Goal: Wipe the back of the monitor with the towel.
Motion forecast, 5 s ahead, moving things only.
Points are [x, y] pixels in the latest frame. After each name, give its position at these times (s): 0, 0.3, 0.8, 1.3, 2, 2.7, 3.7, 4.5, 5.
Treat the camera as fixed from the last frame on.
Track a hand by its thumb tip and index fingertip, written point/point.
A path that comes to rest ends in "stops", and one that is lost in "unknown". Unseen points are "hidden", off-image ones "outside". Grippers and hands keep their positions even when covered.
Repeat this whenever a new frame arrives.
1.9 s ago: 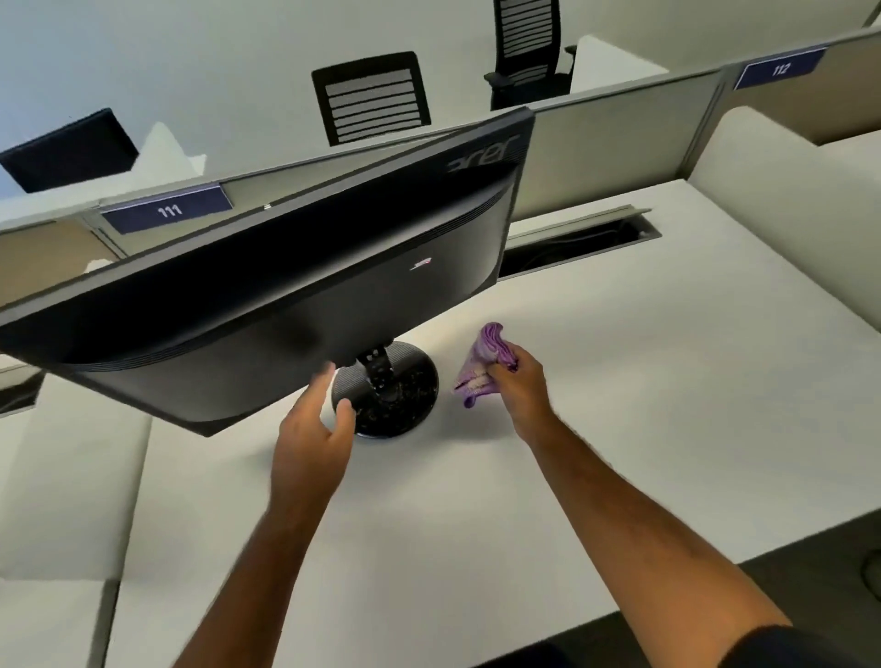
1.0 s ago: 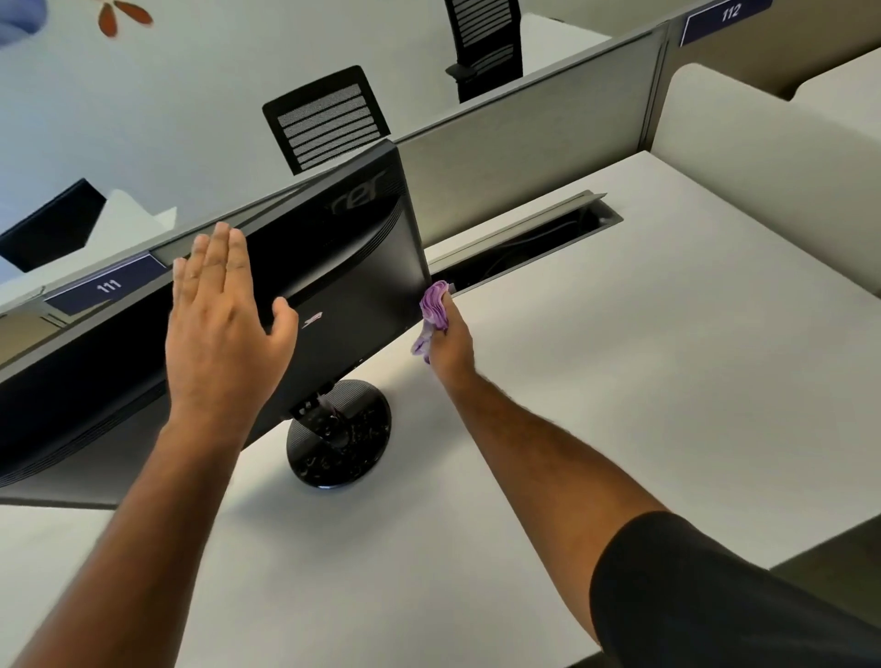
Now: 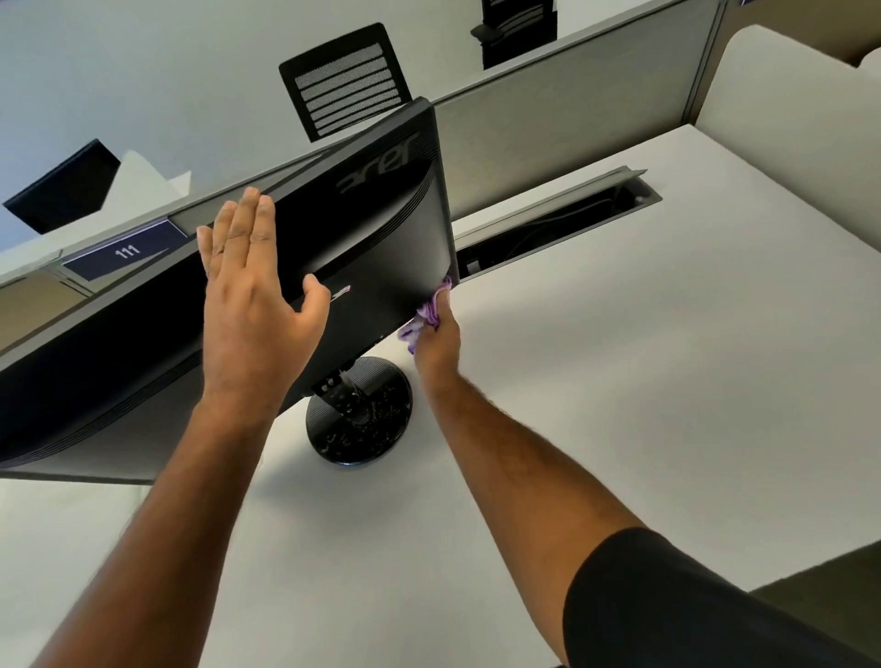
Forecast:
purple and cream patterned towel: [424, 320] [358, 375] [362, 381] [396, 365] [381, 401] [382, 393] [373, 436] [292, 450] [309, 447]
left hand: [301, 272]/[252, 199] [302, 273]/[249, 198] [306, 274]/[246, 200] [296, 273]/[245, 199] [281, 446]/[252, 393] [321, 520]/[287, 497] stops
right hand: [424, 294]/[426, 304] [366, 378]/[354, 359] [364, 384]/[353, 369] [408, 375]/[391, 357] [402, 405]/[378, 393] [397, 417]/[373, 396] [387, 459]/[369, 434] [316, 466]/[287, 441] [321, 469]/[295, 438]

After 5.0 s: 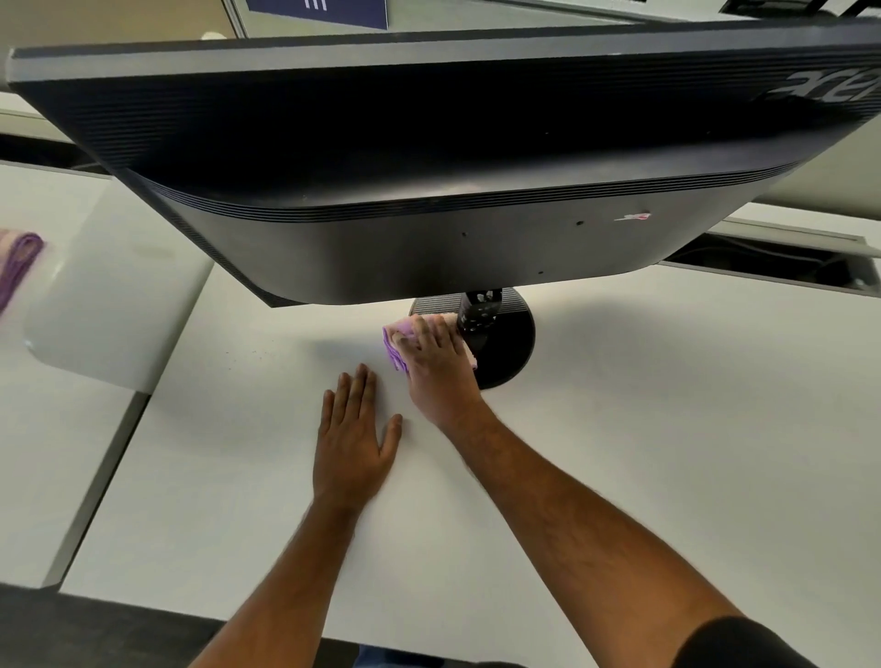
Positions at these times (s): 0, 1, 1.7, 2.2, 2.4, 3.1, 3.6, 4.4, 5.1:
purple and cream patterned towel: [410, 340] [441, 367] [497, 351] [533, 332] [520, 331] [405, 366] [484, 387] [472, 319] [478, 359]
right hand: [411, 368]/[401, 324] [435, 396]/[438, 357] [508, 371]/[505, 330] [551, 345]/[536, 320] [522, 339]/[511, 319] [426, 376]/[408, 342] [488, 409]/[470, 389] [470, 343]/[478, 298] [488, 376]/[484, 341]

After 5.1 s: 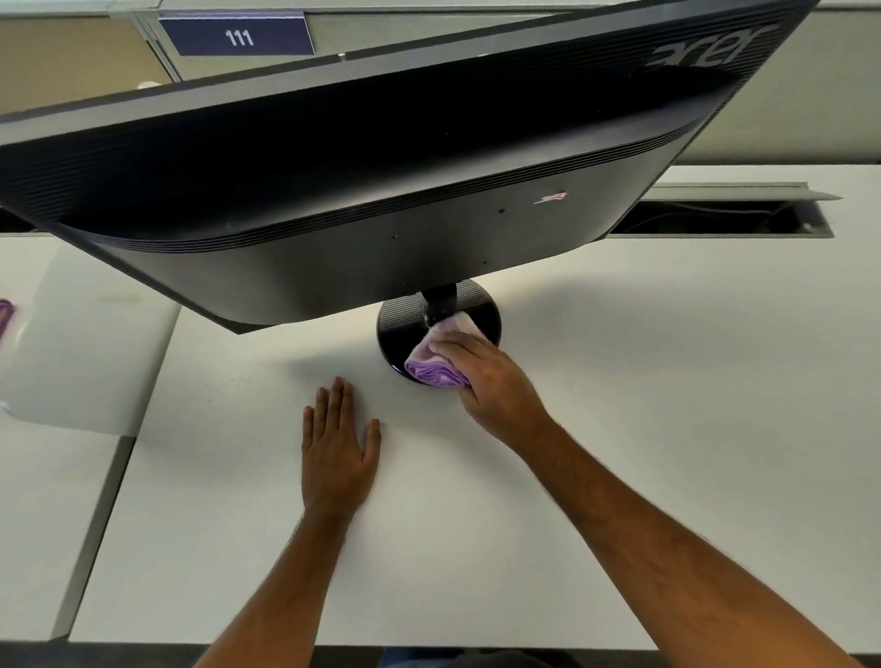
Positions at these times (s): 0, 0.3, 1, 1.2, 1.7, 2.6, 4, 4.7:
purple and cream patterned towel: [440, 354] [486, 324] [460, 323] [461, 323] [454, 337] [447, 331] [480, 359] [445, 345]
right hand: [453, 369]/[444, 336] [492, 321]/[491, 312] [461, 322]/[453, 317] [465, 318]/[465, 295] [458, 329]/[459, 308] [450, 340]/[463, 301] [484, 370]/[477, 334] [444, 372]/[439, 336]

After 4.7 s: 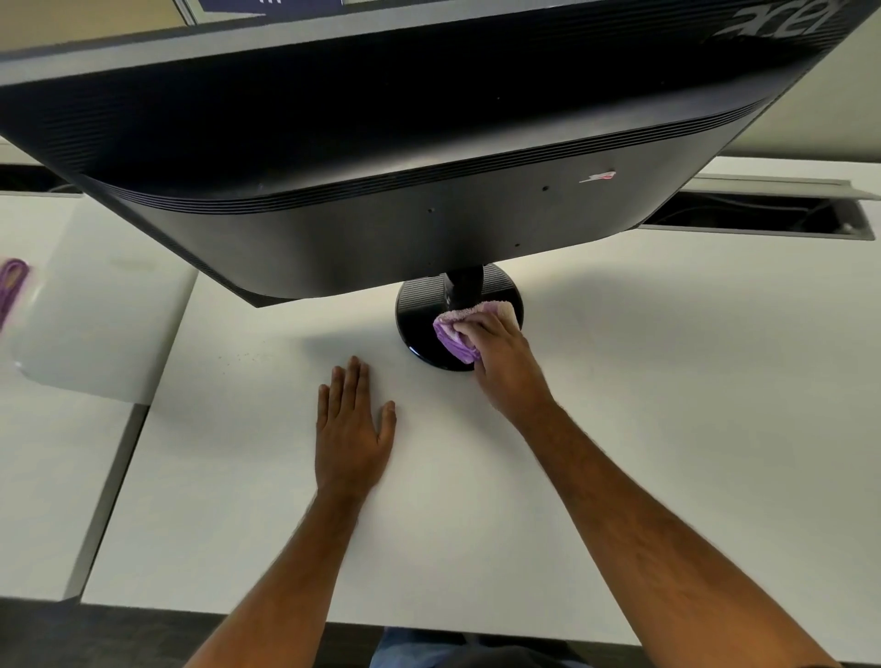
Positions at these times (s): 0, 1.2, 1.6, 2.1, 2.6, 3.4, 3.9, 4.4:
purple and cream patterned towel: [467, 329] [487, 328] [434, 378] [452, 375] [429, 318] [460, 305] [448, 305] [452, 343]
left hand: [386, 404]/[358, 366] [387, 405]/[358, 366] [389, 405]/[358, 366] [471, 402]/[442, 350] [456, 332]/[421, 303] [477, 311]/[463, 302] [463, 317]/[448, 307] [458, 336]/[440, 335]
right hand: [464, 357]/[462, 320] [483, 360]/[481, 321] [438, 388]/[420, 373] [457, 378]/[446, 363] [527, 378]/[537, 343] [527, 396]/[553, 353] stops

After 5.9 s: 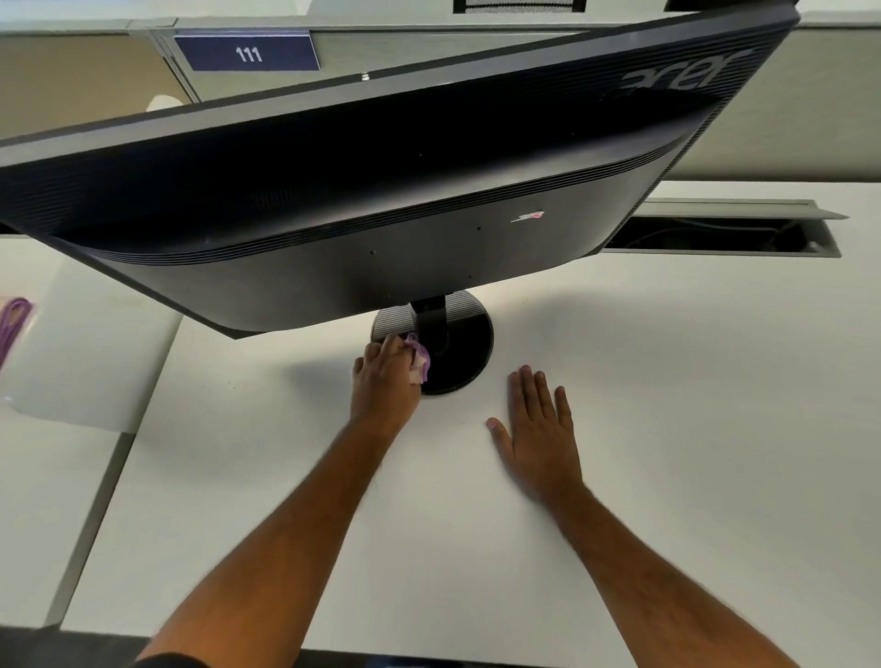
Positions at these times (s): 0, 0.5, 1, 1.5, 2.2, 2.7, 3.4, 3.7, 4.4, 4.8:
purple and cream patterned towel: [414, 359] [494, 342] [451, 364] [479, 382] [488, 340] [461, 340] [470, 343] [445, 382] [448, 358] [391, 376]
left hand: [413, 380]/[410, 360] [471, 373]/[478, 315] [458, 401]/[459, 365] [484, 403]/[466, 360] [378, 427]/[355, 391] stops
right hand: [496, 419]/[521, 377] [496, 417]/[522, 376] [497, 418]/[521, 376] [492, 391]/[483, 379] [506, 314]/[505, 313] [462, 336]/[463, 319] [470, 344]/[470, 328] [439, 371]/[444, 359] [455, 344]/[456, 314] [406, 349]/[398, 320]

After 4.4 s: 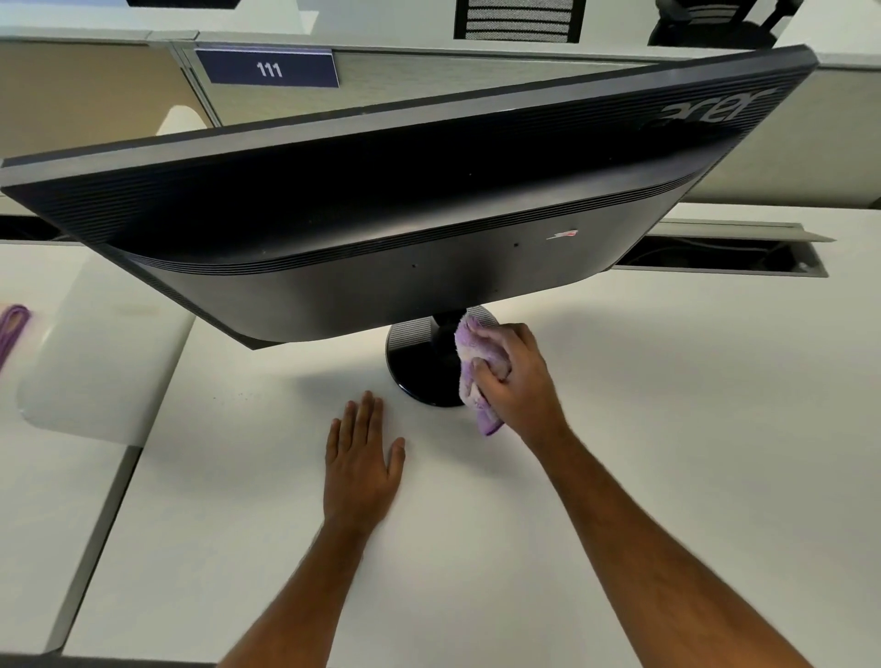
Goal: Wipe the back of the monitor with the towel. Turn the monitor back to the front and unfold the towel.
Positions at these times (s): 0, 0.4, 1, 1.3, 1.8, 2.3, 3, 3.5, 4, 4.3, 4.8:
purple and cream patterned towel: [478, 369] [422, 387] [463, 377] [482, 405] [471, 464] [477, 490] stops
black Acer monitor: [409, 222] [409, 222] [409, 222] [409, 222] [409, 222] [409, 222] [409, 222] [418, 240] [405, 252] [403, 262] [397, 291]
left hand: [395, 440]/[372, 401] [396, 441]/[372, 402] [395, 440]/[372, 401] [395, 440]/[372, 401] [391, 449]/[369, 401] [381, 421]/[352, 353] [227, 182]/[157, 61] [192, 207]/[163, 145] [164, 177]/[176, 161] [197, 209]/[207, 196] [279, 300]/[295, 264]
right hand: [478, 356]/[479, 327] [432, 361]/[423, 332] [472, 350]/[461, 344] [480, 382]/[468, 366] [468, 448]/[463, 411] [506, 385]/[497, 344] [533, 147]/[573, 38] [559, 160]/[562, 88] [552, 119]/[543, 56] [547, 94]/[532, 49] [549, 83]/[512, 39]

